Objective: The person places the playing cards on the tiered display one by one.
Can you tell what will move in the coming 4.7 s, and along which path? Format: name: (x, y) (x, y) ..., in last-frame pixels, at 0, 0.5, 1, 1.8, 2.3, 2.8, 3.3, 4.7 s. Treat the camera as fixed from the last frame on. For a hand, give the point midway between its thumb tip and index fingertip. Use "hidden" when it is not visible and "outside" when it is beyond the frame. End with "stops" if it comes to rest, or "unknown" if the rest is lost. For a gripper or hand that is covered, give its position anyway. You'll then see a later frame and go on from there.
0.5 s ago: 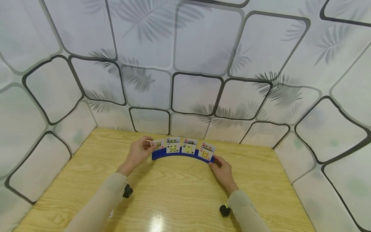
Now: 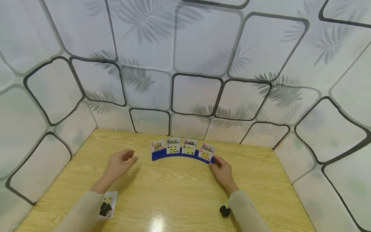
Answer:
seven of diamonds playing card: (108, 204) (108, 204) (106, 204) (107, 204) (108, 203) (107, 203) (107, 201) (134, 170)
left hand: (137, 155) (118, 178) (111, 198) (107, 200) (108, 201) (108, 200) (108, 198) (129, 167)

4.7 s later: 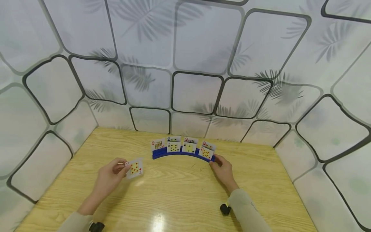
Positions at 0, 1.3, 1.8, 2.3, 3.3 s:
seven of diamonds playing card: (134, 168) (156, 151) (158, 151) stops
left hand: (130, 166) (151, 150) (153, 150) stops

